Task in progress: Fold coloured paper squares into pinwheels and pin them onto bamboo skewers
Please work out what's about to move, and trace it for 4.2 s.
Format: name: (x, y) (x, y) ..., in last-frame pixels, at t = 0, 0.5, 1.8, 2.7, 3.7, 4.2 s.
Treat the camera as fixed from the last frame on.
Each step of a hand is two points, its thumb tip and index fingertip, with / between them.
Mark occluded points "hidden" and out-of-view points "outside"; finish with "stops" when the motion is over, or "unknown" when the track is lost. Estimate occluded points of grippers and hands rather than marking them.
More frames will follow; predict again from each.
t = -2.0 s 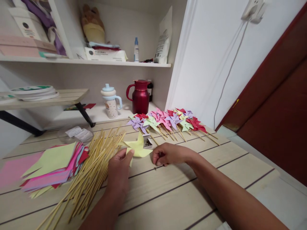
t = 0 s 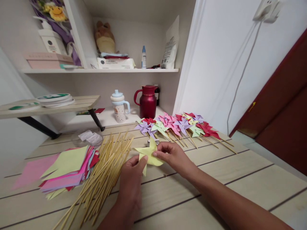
right hand: (153, 153)/(158, 157) (152, 156)/(154, 155) (157, 155)/(157, 157) (155, 156)/(153, 156) stops

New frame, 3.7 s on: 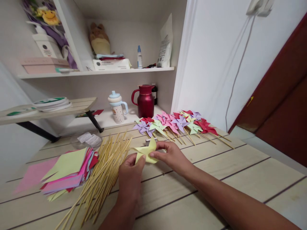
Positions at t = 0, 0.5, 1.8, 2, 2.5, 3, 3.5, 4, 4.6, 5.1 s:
yellow paper pinwheel: (147, 153) (149, 153) (140, 146) (141, 147) (139, 148) (140, 149) (141, 149) (142, 149) (137, 147) (137, 145)
small metal pin: (163, 174) (163, 174) (163, 174) (163, 174) (162, 172) hidden hidden hidden (148, 155) (143, 153)
left hand: (146, 155)/(146, 153) (149, 156)/(148, 154) (138, 149)/(136, 145) (139, 150)/(138, 146) (138, 151)/(137, 149) (139, 152)/(139, 150) (140, 152)/(139, 150) (141, 152)/(140, 150) (135, 149)/(136, 148) (137, 151)/(137, 147)
right hand: (150, 154)/(150, 154) (152, 155)/(149, 153) (160, 155)/(161, 156) (170, 167)/(166, 170) (163, 170)/(168, 173) (165, 173)/(164, 175) (167, 173)/(165, 176) (168, 173)/(166, 177) (148, 154)/(150, 155) (144, 153)/(145, 153)

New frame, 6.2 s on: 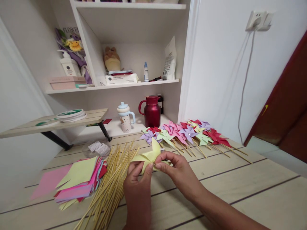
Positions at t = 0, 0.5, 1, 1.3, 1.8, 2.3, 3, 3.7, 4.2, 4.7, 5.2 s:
yellow paper pinwheel: (151, 157) (153, 157) (154, 156) (155, 157) (155, 157) (158, 162) (158, 162) (159, 162) (157, 163) (157, 167) (162, 173)
left hand: (151, 164)/(152, 162) (151, 164)/(152, 163) (152, 164)/(152, 162) (152, 165)/(153, 164) (152, 165)/(153, 165) (152, 167)/(153, 165) (152, 167)/(153, 165) (154, 167)/(155, 165) (155, 166)/(156, 164) (150, 172)/(155, 170) (148, 175)/(157, 175)
right hand: (157, 164)/(157, 166) (157, 164)/(159, 165) (157, 163)/(158, 164) (157, 163)/(165, 160) (155, 164)/(155, 148) (157, 166)/(160, 164) (156, 166)/(158, 163) (158, 166)/(161, 162) (157, 167)/(159, 162) (159, 168)/(162, 165) (165, 172)/(170, 172)

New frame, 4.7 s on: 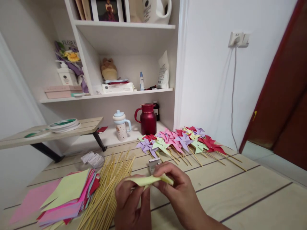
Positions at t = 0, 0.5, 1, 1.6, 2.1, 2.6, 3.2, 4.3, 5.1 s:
yellow paper pinwheel: (151, 181) (156, 187) (158, 193) (152, 175) (157, 183) (159, 192) (159, 192) (158, 187) (159, 189)
left hand: (144, 186)/(149, 184) (141, 190)/(151, 189) (141, 196)/(153, 197) (149, 178)/(150, 179) (147, 183)/(150, 181) (143, 194)/(152, 200) (144, 190)/(153, 188) (146, 186)/(149, 177) (151, 189)/(156, 187)
right hand: (153, 182)/(156, 178) (158, 187)/(162, 186) (163, 193)/(159, 190) (153, 179)/(157, 176) (158, 178)/(158, 182) (164, 189)/(156, 188) (159, 186)/(156, 189) (162, 181)/(157, 186) (164, 180)/(165, 186)

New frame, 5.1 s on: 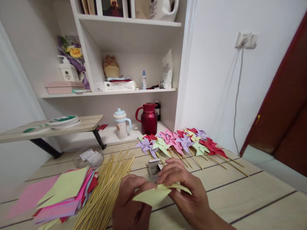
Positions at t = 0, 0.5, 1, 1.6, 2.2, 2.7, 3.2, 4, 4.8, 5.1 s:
yellow paper pinwheel: (159, 192) (161, 197) (156, 181) (158, 176) (162, 196) (163, 199) (158, 184) (161, 169) (162, 171) (163, 173)
left hand: (150, 192)/(155, 189) (147, 199)/(154, 193) (151, 179)/(150, 181) (149, 174)/(147, 170) (149, 194)/(156, 189) (148, 200)/(158, 195) (150, 184)/(153, 183) (110, 168)/(116, 165) (109, 165)/(110, 162) (83, 159)/(83, 154)
right hand: (165, 182)/(165, 189) (164, 188)/(159, 192) (151, 180)/(156, 181) (157, 174)/(159, 174) (168, 185)/(161, 190) (168, 185)/(161, 190) (159, 179)/(157, 182) (162, 168)/(163, 164) (162, 171)/(161, 168) (163, 172)/(163, 168)

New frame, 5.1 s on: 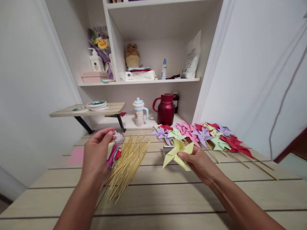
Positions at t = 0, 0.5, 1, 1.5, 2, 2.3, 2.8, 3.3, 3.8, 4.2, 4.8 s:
yellow paper pinwheel: (177, 154) (177, 155) (178, 154) (178, 154) (178, 154) (180, 152) (185, 147) (186, 146) (187, 146) (188, 144) (182, 146)
bamboo skewer: hidden hidden hidden hidden hidden hidden hidden hidden hidden (149, 159) (151, 168)
left hand: (114, 132)/(113, 129) (116, 169)/(117, 172) (130, 174)/(126, 178) (126, 176)/(127, 174) (130, 176)/(130, 184) (133, 171)/(132, 175) (143, 156)/(141, 158) (140, 157)/(137, 154) (137, 152)/(138, 156) (151, 147)/(152, 149) (154, 151)/(156, 152)
right hand: (178, 153)/(177, 151) (176, 155)/(176, 152) (178, 153)/(177, 152) (179, 154)/(177, 150) (179, 154)/(177, 151) (181, 153)/(177, 149) (186, 148)/(181, 143) (189, 147)/(182, 141) (189, 146)/(182, 141) (189, 145)/(184, 141) (183, 148)/(179, 143)

